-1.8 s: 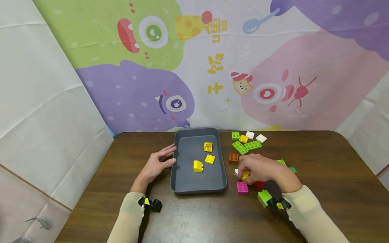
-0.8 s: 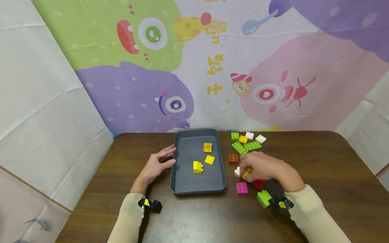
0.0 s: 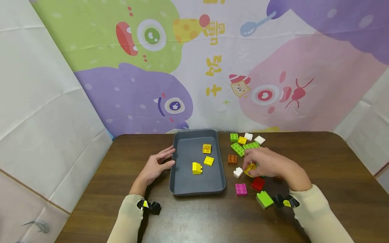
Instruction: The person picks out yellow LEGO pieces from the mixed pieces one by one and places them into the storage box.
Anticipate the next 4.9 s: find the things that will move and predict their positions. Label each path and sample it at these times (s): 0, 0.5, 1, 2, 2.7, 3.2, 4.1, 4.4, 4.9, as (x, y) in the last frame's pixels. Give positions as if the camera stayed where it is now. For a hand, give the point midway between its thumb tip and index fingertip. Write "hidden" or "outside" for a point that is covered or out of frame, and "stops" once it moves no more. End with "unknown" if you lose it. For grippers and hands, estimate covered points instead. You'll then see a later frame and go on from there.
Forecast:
yellow square LEGO brick: (250, 169) (248, 162) (247, 158) (247, 152) (244, 145) (240, 143) (229, 139) (226, 138) (220, 140)
right hand: (242, 171) (239, 165) (238, 160) (238, 156) (234, 150) (230, 147) (221, 143) (218, 142) (213, 143)

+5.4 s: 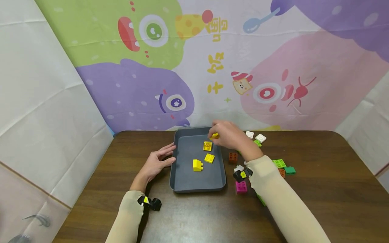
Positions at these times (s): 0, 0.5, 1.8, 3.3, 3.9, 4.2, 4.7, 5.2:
yellow square LEGO brick: (215, 136) (206, 134) (194, 134) (196, 151) stops
right hand: (207, 140) (200, 139) (188, 135) (192, 153) stops

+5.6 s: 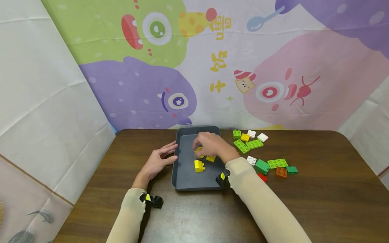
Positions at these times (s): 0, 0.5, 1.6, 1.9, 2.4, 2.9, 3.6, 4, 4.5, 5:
right hand: (193, 151) (193, 147) (208, 140) (212, 141) (218, 139) (227, 138) (238, 135) (238, 138) stops

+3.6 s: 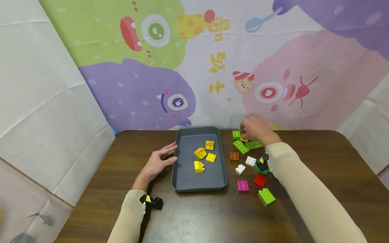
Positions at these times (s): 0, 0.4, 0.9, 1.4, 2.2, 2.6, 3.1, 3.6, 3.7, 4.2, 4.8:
right hand: (238, 135) (238, 139) (238, 140) (238, 141) (242, 142) (242, 143) (241, 144) (241, 143) (240, 143) (239, 140) (239, 136)

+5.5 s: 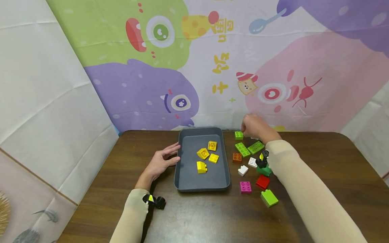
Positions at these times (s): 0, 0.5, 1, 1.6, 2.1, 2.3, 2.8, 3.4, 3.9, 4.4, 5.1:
yellow square LEGO brick: hidden (240, 127) (238, 128) (231, 128) (227, 129) (224, 129) (219, 130) (207, 131) (203, 130) (201, 134) (201, 142)
right hand: (240, 133) (236, 131) (233, 131) (226, 131) (223, 131) (220, 132) (215, 133) (205, 134) (199, 132) (196, 136) (195, 144)

